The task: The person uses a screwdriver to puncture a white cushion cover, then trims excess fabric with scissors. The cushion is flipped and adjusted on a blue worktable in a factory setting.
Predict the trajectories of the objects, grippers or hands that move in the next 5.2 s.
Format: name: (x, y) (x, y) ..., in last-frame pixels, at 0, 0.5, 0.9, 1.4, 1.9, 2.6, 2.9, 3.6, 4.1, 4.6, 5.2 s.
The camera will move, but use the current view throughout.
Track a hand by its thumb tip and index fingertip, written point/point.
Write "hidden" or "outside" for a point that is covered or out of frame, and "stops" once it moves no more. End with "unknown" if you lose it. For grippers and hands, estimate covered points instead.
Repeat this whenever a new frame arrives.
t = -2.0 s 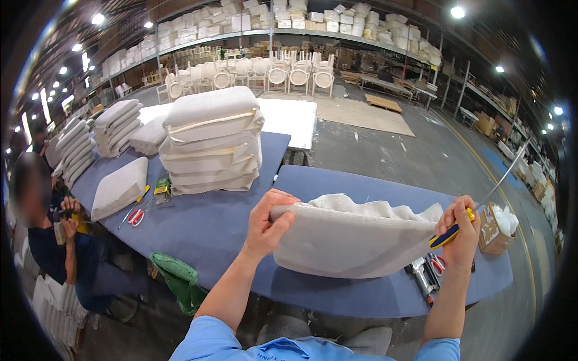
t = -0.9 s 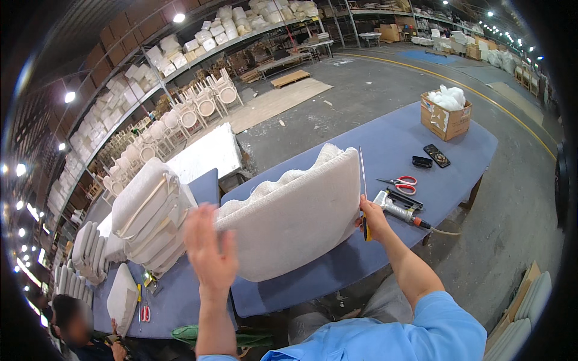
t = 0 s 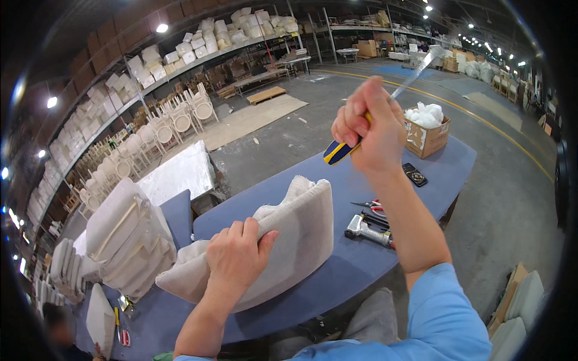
white upholstered seat cushion: (266, 253) (261, 248) (272, 247) (273, 248) (284, 261) (302, 287) (297, 290) (265, 255) (249, 267) (259, 262) (274, 260)
long screwdriver with yellow and blue handle: (379, 110) (357, 101) (336, 118) (359, 134) (366, 201) (370, 261) (356, 264) (329, 282) (428, 228) (361, 214) (408, 216)
left hand: (274, 232)/(252, 235) (272, 233)/(251, 236) (290, 238)/(268, 238) (280, 244)/(257, 248) (255, 249)/(234, 244) (254, 264)/(249, 246) (250, 264)/(247, 249) (238, 217)/(245, 220) (221, 247)/(238, 244) (242, 239)/(251, 238) (268, 221)/(273, 224)
right hand: (356, 94)/(343, 118) (336, 88)/(328, 110) (329, 105)/(334, 123) (370, 104)/(364, 123) (356, 190)/(344, 195) (355, 274)/(338, 278) (342, 292)/(329, 280) (301, 301)/(305, 277) (449, 208)/(410, 238) (333, 226)/(319, 253) (401, 205)/(382, 229)

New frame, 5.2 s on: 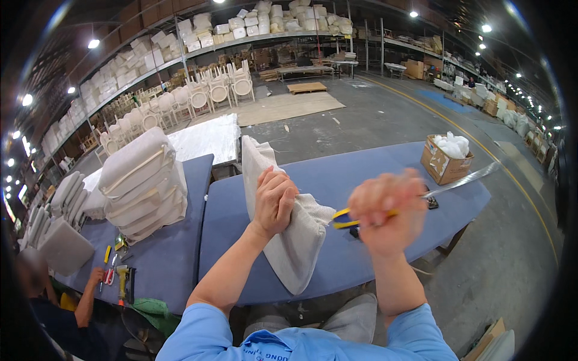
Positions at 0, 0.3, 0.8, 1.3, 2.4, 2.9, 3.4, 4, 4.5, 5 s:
white upholstered seat cushion: (285, 226) (288, 222) (279, 223) (269, 222) (263, 216) (254, 223) (253, 220) (258, 216) (256, 214) (258, 209)
long screwdriver with yellow and blue handle: (415, 200) (426, 191) (396, 169) (380, 197) (365, 199) (314, 129) (319, 134) (321, 117) (327, 118) (344, 116)
left hand: (291, 187)/(294, 193) (301, 185)/(300, 191) (287, 191)/(291, 196) (261, 181)/(267, 188) (207, 221)/(195, 217) (205, 220)/(193, 217) (202, 223)/(191, 220) (199, 218)/(191, 216) stops
right hand: (411, 188)/(392, 208) (393, 173)/(374, 197) (399, 145)/(376, 175) (351, 199)/(352, 202) (358, 183)/(353, 184) (294, 122)/(292, 148) (314, 104)/(308, 127) (302, 109)/(304, 131) (309, 108)/(311, 130) (335, 102)/(331, 119)

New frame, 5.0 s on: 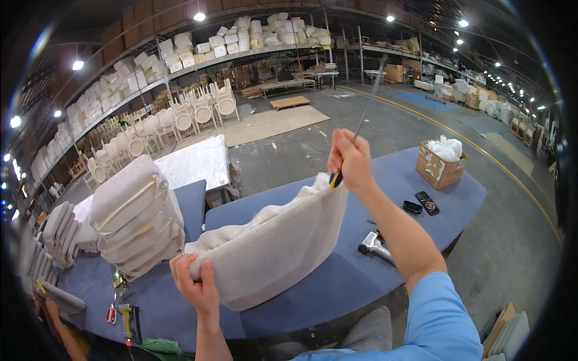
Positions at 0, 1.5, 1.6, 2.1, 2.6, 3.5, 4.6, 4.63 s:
white upholstered seat cushion: (271, 246) (271, 250) (271, 248) (264, 262) (258, 271) (251, 276) stops
long screwdriver with yellow and blue handle: (354, 140) (374, 135) (387, 140) (341, 148) (246, 176) (221, 203) (357, 249) (360, 253)
left hand: (207, 263)/(196, 261) (209, 260)/(195, 255) (210, 262)/(196, 257) (219, 268)/(200, 251) (191, 273)/(201, 253) stops
right hand: (344, 125)/(341, 144) (355, 146)/(350, 148) (360, 145)/(354, 144) (319, 167)/(313, 165) (216, 211)/(211, 199) (208, 235)/(202, 225) (349, 262)/(349, 263) (351, 266)/(351, 267)

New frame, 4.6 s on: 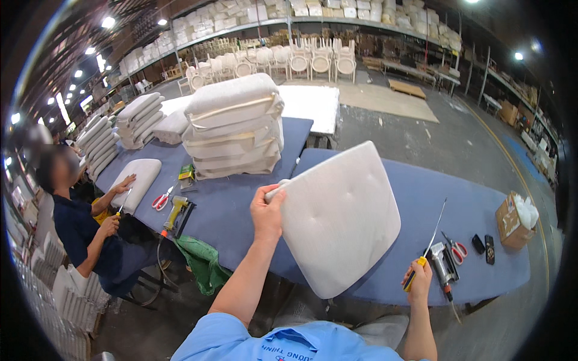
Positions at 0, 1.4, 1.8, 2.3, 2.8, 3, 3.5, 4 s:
white upholstered seat cushion: (336, 219) (340, 260) (343, 262) (339, 261) (339, 249) (342, 256) (355, 250) (357, 249)
long screwdriver with yellow and blue handle: (426, 253) (433, 260) (451, 250) (401, 314) (447, 223) (432, 269) (421, 270) (362, 319)
left hand: (280, 191)/(277, 188) (285, 247)/(290, 248) (296, 226)/(297, 226) (316, 185)/(313, 193) (275, 268)/(274, 269) (284, 280)/(284, 281) (310, 299)/(298, 279) (327, 293)/(325, 273)
right hand: (413, 260)/(412, 261) (431, 271)/(439, 265) (446, 260)/(453, 257) (385, 312)/(388, 316) (432, 225)/(434, 230) (417, 275)/(420, 275) (407, 280)/(415, 282) (364, 339)/(368, 321)

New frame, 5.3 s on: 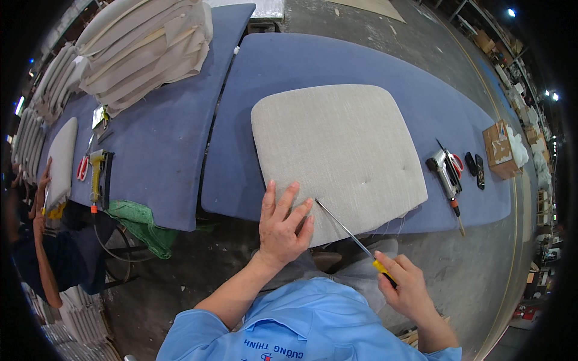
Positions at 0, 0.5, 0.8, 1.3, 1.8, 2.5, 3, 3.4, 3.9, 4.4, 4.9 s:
long screwdriver with yellow and blue handle: (367, 252) (352, 256) (354, 253) (360, 254) (348, 254) (345, 253) (339, 255) (339, 256) (338, 255) (338, 252) (341, 250)
left hand: (309, 219)/(309, 204) (308, 218)/(308, 203) (308, 217)/(310, 201) (305, 214)/(309, 200) (304, 214)/(309, 200) (302, 215)/(308, 200) stops
right hand: (380, 278)/(378, 253) (363, 276)/(360, 258) (365, 277)/(364, 258) (371, 279)/(372, 256) (359, 276)/(353, 259) (353, 276)/(353, 263) (345, 277)/(338, 268) (344, 280)/(339, 263) (338, 280)/(344, 256) (341, 274)/(345, 254) (346, 269)/(345, 251)

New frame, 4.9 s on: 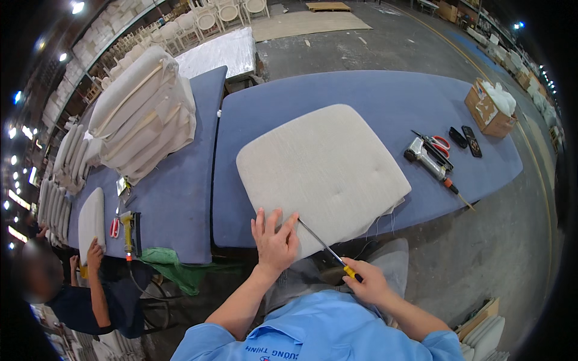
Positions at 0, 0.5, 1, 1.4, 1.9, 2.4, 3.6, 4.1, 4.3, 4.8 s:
long screwdriver with yellow and blue handle: (339, 259) (333, 266) (337, 262) (333, 265) (330, 265) (332, 260) (350, 264) (353, 273) (354, 278) (364, 281)
left hand: (291, 234)/(295, 217) (292, 232)/(294, 213) (291, 232)/(290, 213) (291, 233)/(290, 213) (291, 231)/(293, 210) (291, 233)/(294, 210) (293, 231)/(296, 218) (310, 257)/(317, 249) (308, 258)/(316, 251) (307, 249)/(320, 247)
right hand: (348, 275)/(343, 259) (345, 280)/(333, 272) (344, 283)/(341, 266) (342, 283)/(331, 271) (333, 283)/(329, 265) (336, 281)/(334, 255) (356, 282)/(354, 262) (367, 287)/(358, 271) (367, 290)/(358, 275) (372, 299)/(368, 280)

